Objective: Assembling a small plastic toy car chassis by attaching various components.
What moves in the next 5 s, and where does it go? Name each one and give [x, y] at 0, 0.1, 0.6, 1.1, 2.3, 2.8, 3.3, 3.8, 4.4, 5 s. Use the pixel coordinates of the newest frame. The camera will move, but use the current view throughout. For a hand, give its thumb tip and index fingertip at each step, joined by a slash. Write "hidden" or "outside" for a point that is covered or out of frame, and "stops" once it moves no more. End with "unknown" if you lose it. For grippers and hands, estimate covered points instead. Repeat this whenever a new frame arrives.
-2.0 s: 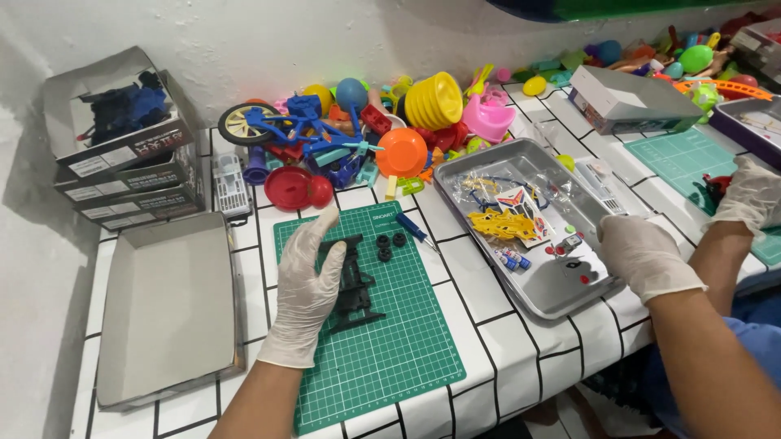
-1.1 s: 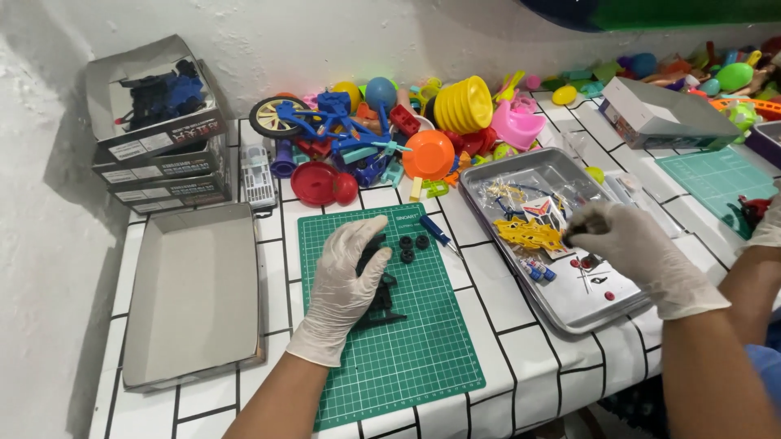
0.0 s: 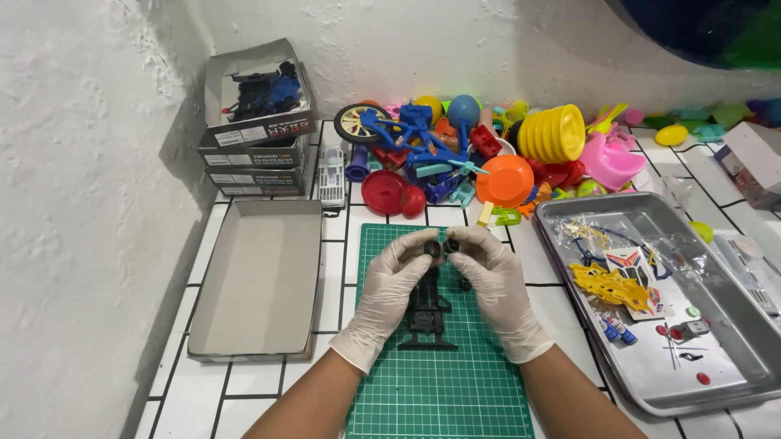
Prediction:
small black wheel: [451, 246] [442, 250] [435, 254] [436, 254] [447, 262] [448, 262] [442, 261] stops
left hand: [433, 255]/[434, 230] [434, 258]/[435, 231] [437, 258]/[436, 231] [436, 264]/[434, 233] [441, 270]/[440, 242] [444, 268]/[445, 245] [443, 269]/[440, 242] [442, 266]/[442, 245] [443, 265]/[444, 247] [438, 263]/[436, 239]
right hand: [447, 254]/[449, 235] [441, 260]/[445, 239] [428, 266]/[437, 246] [439, 262]/[441, 239] [437, 272]/[443, 252] [438, 269]/[442, 256] [438, 270]/[443, 253] [437, 270]/[441, 256] [437, 270]/[443, 259] [435, 265]/[437, 248]

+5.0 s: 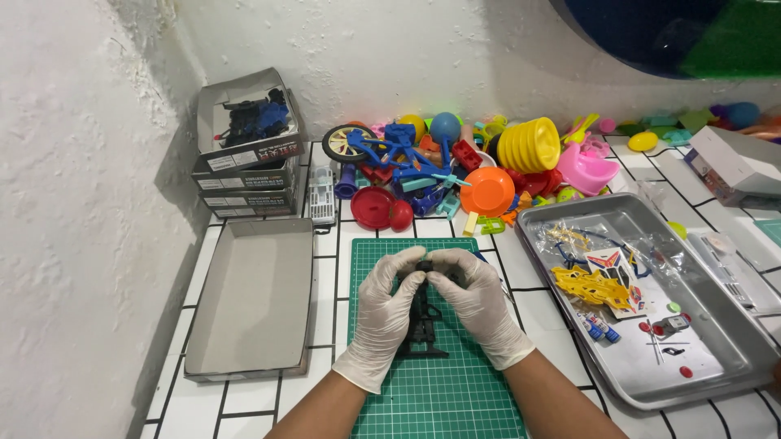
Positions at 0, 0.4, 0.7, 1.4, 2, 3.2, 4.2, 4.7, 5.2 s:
small black wheel: [425, 265] [424, 268] [428, 269] [480, 276] [475, 295] [482, 293] [455, 293] stops
left hand: [424, 271]/[421, 248] [425, 271]/[419, 244] [428, 275]/[425, 250] [419, 276]/[412, 243] [411, 272]/[405, 241] [409, 272]/[404, 243] [456, 302]/[457, 287] [454, 296]/[455, 283] [455, 301]/[461, 278]
right hand: [422, 273]/[423, 257] [422, 279]/[424, 257] [427, 276]/[425, 258] [480, 283]/[483, 270] [482, 304]/[474, 289] [479, 300]/[474, 275] [454, 301]/[452, 280] [453, 298]/[453, 277] [455, 299]/[455, 286]

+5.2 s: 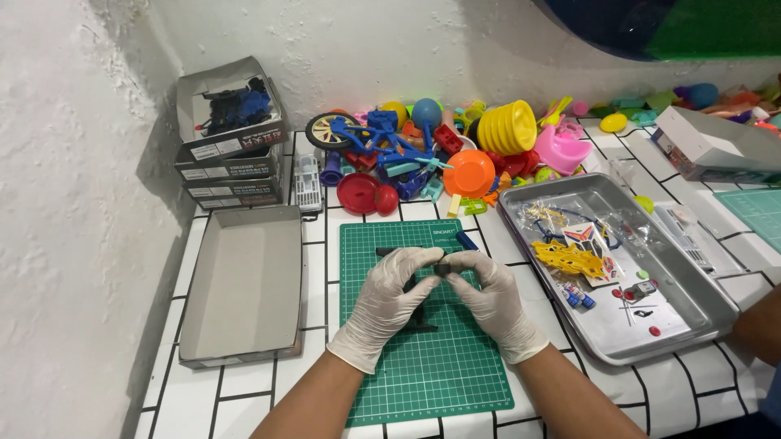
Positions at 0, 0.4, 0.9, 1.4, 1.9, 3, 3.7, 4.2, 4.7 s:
small black wheel: [442, 268] [440, 267] [471, 262] [459, 274] stops
small black wheel: [441, 270] [441, 270] [441, 270] [441, 270] [441, 270] [441, 270] [441, 270] [443, 270] [461, 253]
left hand: [441, 275]/[445, 252] [438, 272]/[445, 255] [395, 244]/[386, 209] [392, 242]/[384, 213] [392, 240]/[387, 209] [394, 239]/[389, 208] [394, 240]/[389, 209] [388, 238]/[381, 207] [386, 240]/[381, 209]
right hand: [440, 275]/[440, 262] [436, 278]/[436, 260] [478, 268]/[477, 259] [467, 260]/[457, 253] [461, 246]/[455, 245] [445, 258]/[433, 254] [447, 253]/[440, 242] [447, 280]/[439, 270] [454, 262]/[448, 241]

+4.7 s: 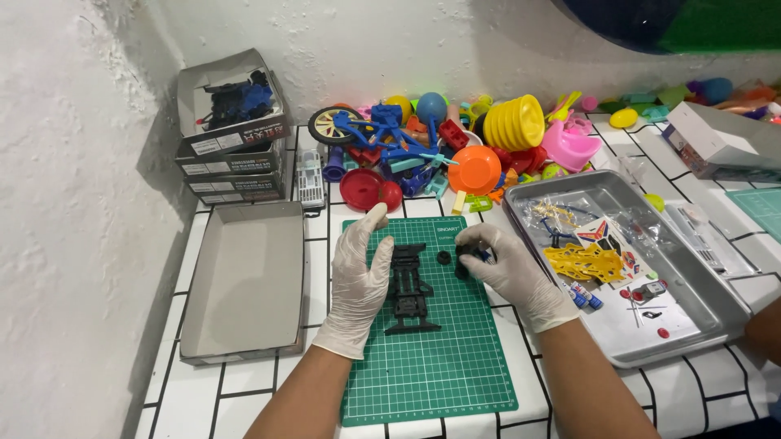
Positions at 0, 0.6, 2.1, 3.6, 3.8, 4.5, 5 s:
small black wheel: [465, 251] [450, 272] stops
thin metal axle: [635, 311] [635, 311] [635, 311] [635, 311] [635, 311] [635, 315] [626, 289]
left hand: [389, 238]/[384, 206] [389, 237]/[383, 205] [383, 248]/[382, 239] [387, 244]/[386, 232] stops
right hand: [458, 260]/[452, 238] [453, 284]/[453, 265] [468, 261]/[458, 247] [648, 315]/[651, 310] [638, 319]/[642, 316] [654, 330]/[645, 320] [641, 304]/[628, 299]

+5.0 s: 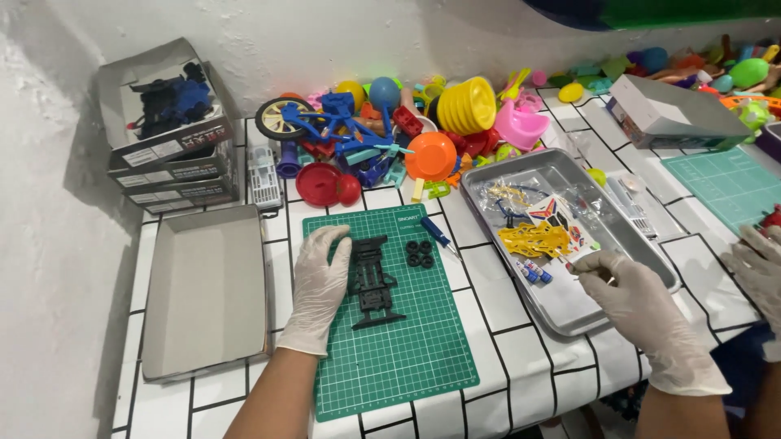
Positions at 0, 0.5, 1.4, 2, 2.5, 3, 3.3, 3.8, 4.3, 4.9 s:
thin metal axle: [571, 267] [435, 240] hidden hidden hidden hidden hidden hidden hidden hidden
left hand: [346, 242]/[348, 229] [357, 237]/[357, 226] [383, 249]/[382, 232] [388, 252]/[386, 235] [390, 253]/[388, 237] [397, 253]/[395, 235] [421, 246]/[420, 231] [425, 240]/[424, 238] stops
right hand: [585, 279]/[574, 274] [444, 246]/[443, 237] [425, 239]/[420, 235] [417, 242]/[412, 239] [417, 240]/[412, 234] [411, 247]/[408, 240] [413, 247]/[414, 240] [414, 253]/[412, 244] [413, 251]/[412, 248] [416, 251]/[416, 250]

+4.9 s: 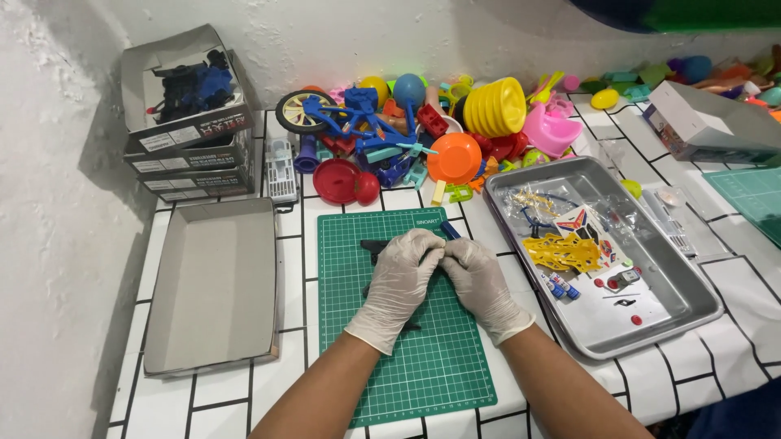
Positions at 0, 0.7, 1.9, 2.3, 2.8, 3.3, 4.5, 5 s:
black toy car chassis: [390, 285] [390, 285] [390, 285] [386, 287] [385, 273] [378, 260] [392, 271] [395, 267]
small black wheel: hidden [434, 251] [446, 245] [449, 247] [457, 240] [436, 269] [431, 277] [431, 277]
thin metal axle: hidden [415, 240] [421, 232] [424, 229] [426, 227] [422, 250] hidden hidden
left hand: [443, 250]/[445, 251] [409, 229]/[410, 221] [368, 243]/[355, 237] [408, 279]/[360, 241] [398, 262]/[361, 224] [381, 241]/[364, 224] [378, 236]/[373, 228] [377, 234]/[374, 232]
right hand: [436, 259]/[436, 258] [422, 266]/[432, 236] [432, 252]/[440, 231] [430, 253]/[439, 234] [443, 243]/[446, 225] [424, 283]/[429, 267] [607, 283]/[602, 261] [597, 261]/[594, 254]

